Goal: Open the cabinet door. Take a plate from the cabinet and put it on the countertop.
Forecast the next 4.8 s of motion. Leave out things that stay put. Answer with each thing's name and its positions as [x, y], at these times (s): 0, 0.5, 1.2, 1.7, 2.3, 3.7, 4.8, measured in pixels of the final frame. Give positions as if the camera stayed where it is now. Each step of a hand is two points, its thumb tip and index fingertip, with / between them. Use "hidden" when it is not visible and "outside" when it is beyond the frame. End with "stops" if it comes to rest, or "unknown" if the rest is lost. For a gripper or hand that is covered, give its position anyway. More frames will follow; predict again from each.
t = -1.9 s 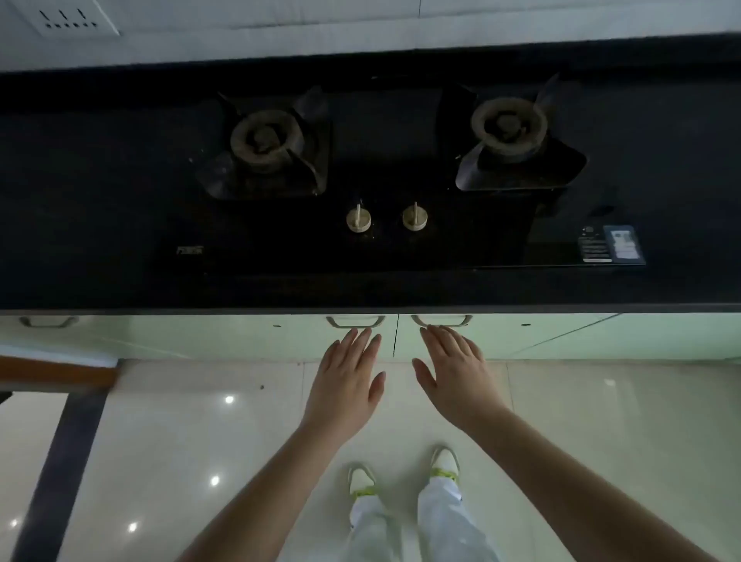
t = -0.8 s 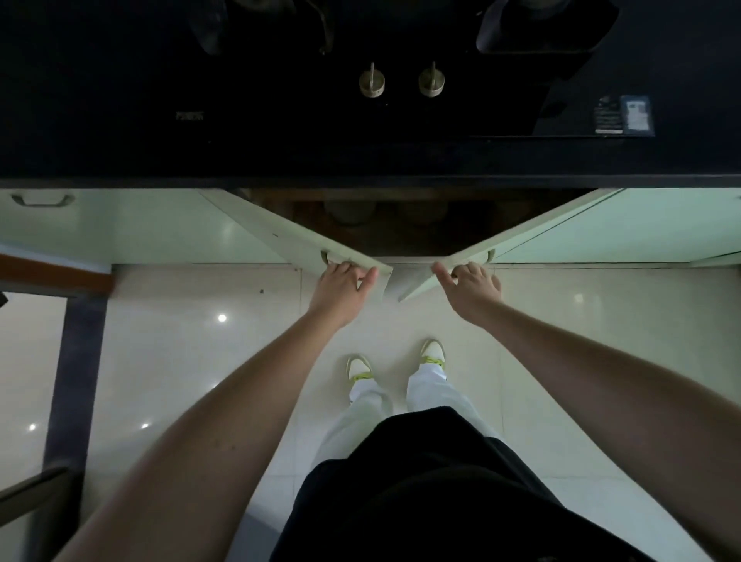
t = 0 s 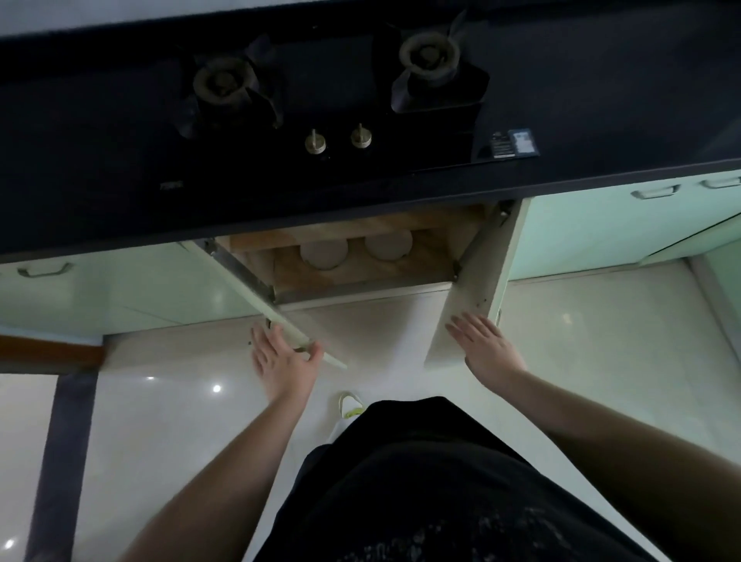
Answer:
pale green cabinet door: [261, 301] [268, 302] [238, 334] [207, 340] [202, 310] stops
pale green cabinet door: [480, 284] [531, 287] [539, 275] stops
left hand: [314, 347]/[281, 329] [320, 355]/[314, 345] [237, 404]/[239, 391] [173, 421]/[165, 401] [217, 346]/[205, 317] [308, 256]/[296, 239] [280, 224]/[281, 223]
right hand: [471, 347]/[450, 315] [513, 354]/[513, 335] [373, 343]/[382, 311] [301, 363]/[311, 325] [288, 341]/[297, 302] [322, 253]/[324, 237] [324, 205]/[325, 205]

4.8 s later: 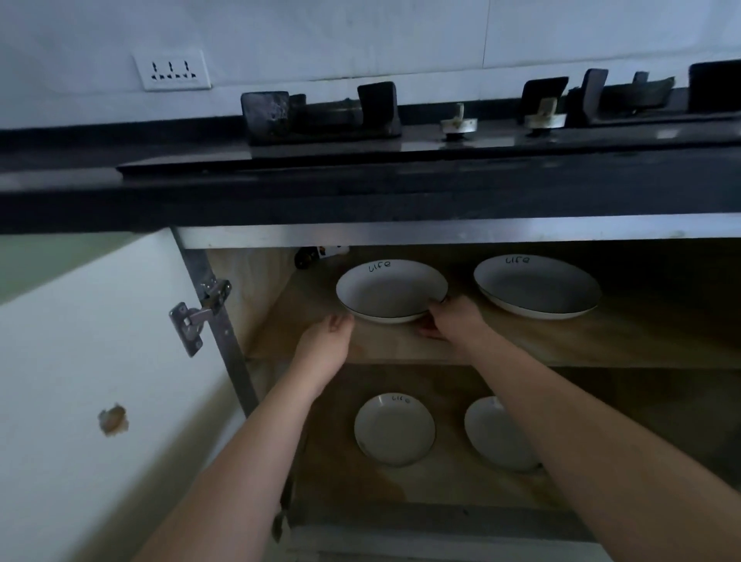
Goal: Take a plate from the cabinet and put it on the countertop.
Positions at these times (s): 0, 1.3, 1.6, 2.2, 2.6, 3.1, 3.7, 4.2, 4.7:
white plate with 'Life' lettering: [391, 290] [388, 352] [386, 369] [369, 290] hidden hidden hidden hidden hidden
left hand: [349, 309]/[348, 320] [321, 362]/[311, 344] [308, 373]/[307, 355] [248, 394]/[286, 348] unknown
right hand: [426, 302]/[427, 303] [455, 348]/[453, 329] [467, 361]/[452, 345] [502, 342]/[456, 306] outside unknown

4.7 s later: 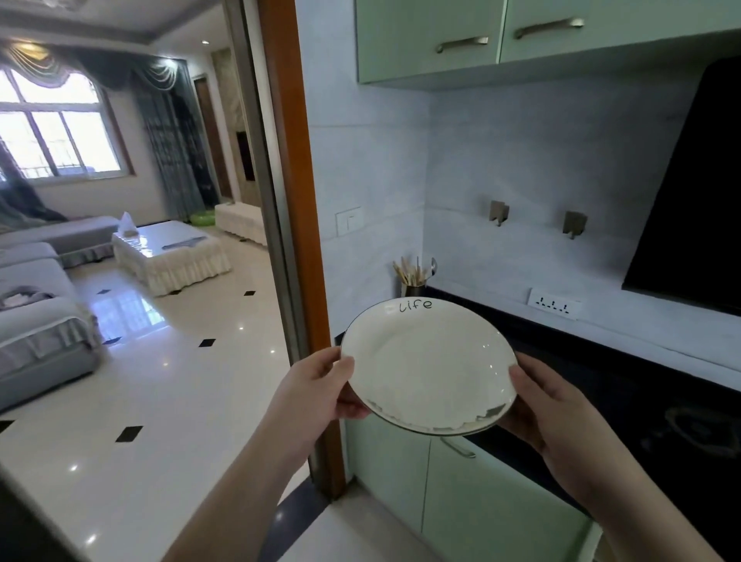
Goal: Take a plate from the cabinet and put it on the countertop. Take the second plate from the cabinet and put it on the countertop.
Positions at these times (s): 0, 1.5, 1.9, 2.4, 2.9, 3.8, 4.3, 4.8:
white plate with 'Life' lettering: [428, 365] [402, 305] [416, 329] [418, 333] [413, 332] [409, 308] stops
left hand: [348, 360]/[368, 355] [379, 313]/[386, 309] [392, 333]/[398, 328] [395, 334]/[399, 335] [389, 337]/[393, 336] [408, 320]/[413, 312] [417, 266]/[433, 259] [443, 211]/[472, 199]
right hand: [512, 370]/[490, 356] [437, 334]/[437, 322] [441, 355]/[448, 352] [441, 356]/[449, 353] [435, 353]/[441, 350] [448, 322]/[455, 321] [452, 281]/[466, 278] [468, 231]/[495, 224]

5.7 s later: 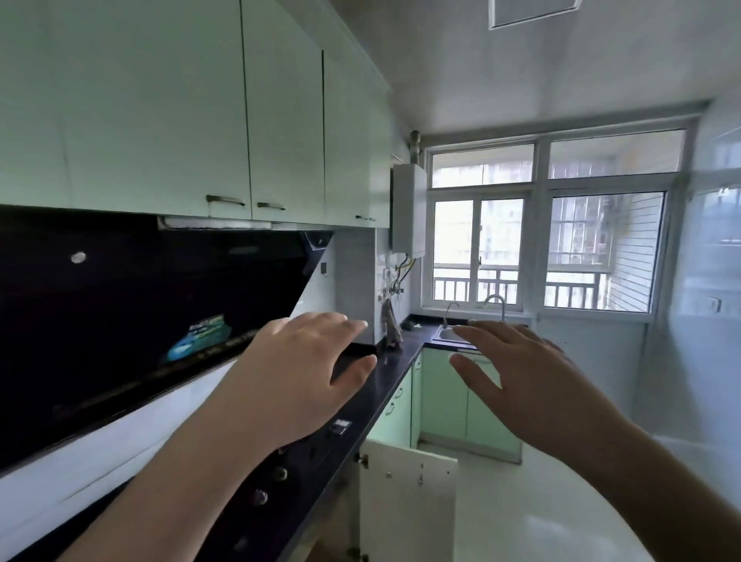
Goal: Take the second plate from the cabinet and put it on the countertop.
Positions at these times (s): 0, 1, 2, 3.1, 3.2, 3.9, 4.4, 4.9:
left hand: [374, 353]/[370, 312] [492, 315]/[490, 287] [510, 317]/[497, 299] [407, 313]/[383, 305] [404, 319]/[377, 311] [386, 378]/[362, 371] [363, 420]/[343, 414] [357, 482]/[338, 478]
right hand: [453, 353]/[446, 328] [541, 328]/[545, 316] [547, 316]/[540, 308] [411, 310]/[399, 305] [407, 315]/[393, 309] [399, 364]/[384, 355] [376, 402]/[363, 392] [362, 472]/[350, 463]

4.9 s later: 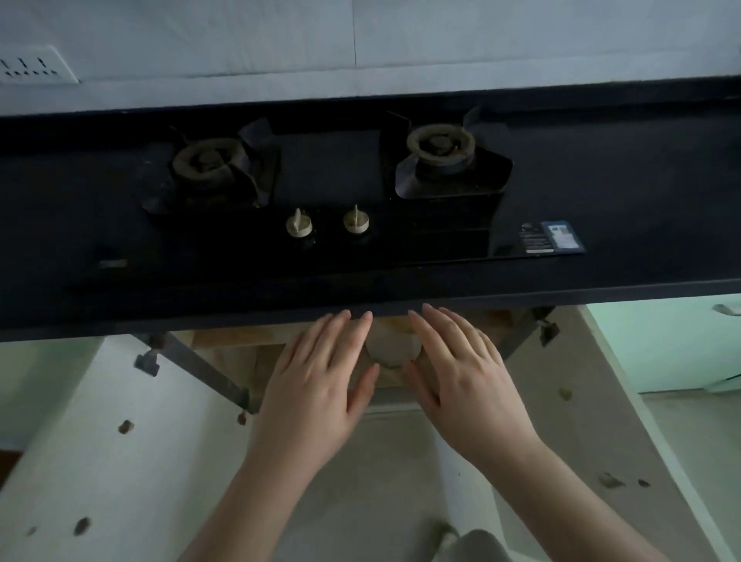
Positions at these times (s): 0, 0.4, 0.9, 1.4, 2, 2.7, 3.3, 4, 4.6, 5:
white plate with 'Life' lettering: hidden [389, 302] [389, 302] [389, 302] [387, 301] [382, 314] [384, 325] [381, 346] [347, 444] outside
left hand: [370, 363]/[359, 315] [367, 374]/[361, 340] [368, 360]/[363, 334] [381, 322]/[379, 297] [378, 315]/[376, 303] [338, 299]/[336, 287] [343, 302]/[349, 310] [337, 344]/[337, 335] [273, 446]/[281, 421] outside
right hand: [409, 359]/[417, 317] [406, 359]/[411, 332] [399, 358]/[404, 335] [404, 333]/[406, 312] [415, 319]/[421, 302] [420, 307]/[426, 300] [424, 316]/[422, 311] [426, 337]/[424, 326] [433, 438]/[419, 413] [362, 559]/[331, 520]

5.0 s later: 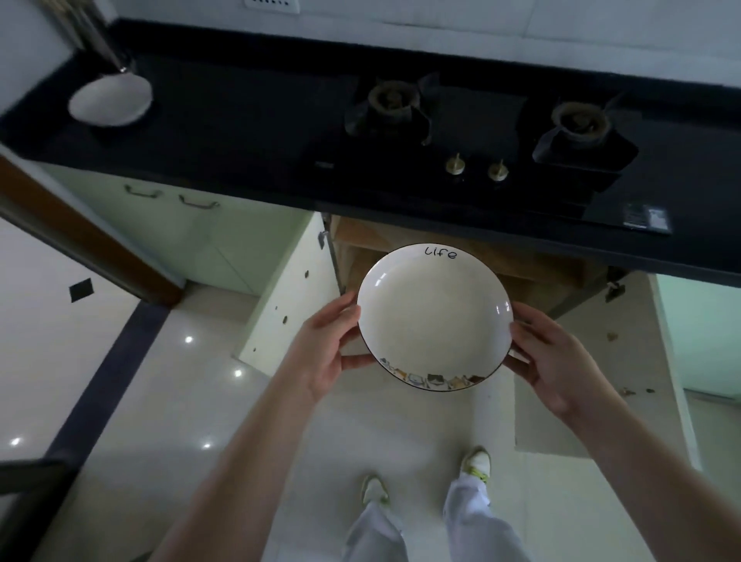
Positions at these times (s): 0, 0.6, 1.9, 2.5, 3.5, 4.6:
white plate with 'Life' lettering: [434, 316] [409, 364] outside outside [39, 58] [198, 106]
left hand: [360, 311]/[366, 293] [290, 371]/[296, 341] outside outside [3, 66]/[10, 56] [172, 106]/[180, 105]
right hand: [509, 326]/[500, 306] [514, 335]/[496, 307] [137, 203]/[108, 182] [7, 123]/outside [121, 74]/[102, 51] [242, 119]/[243, 110]

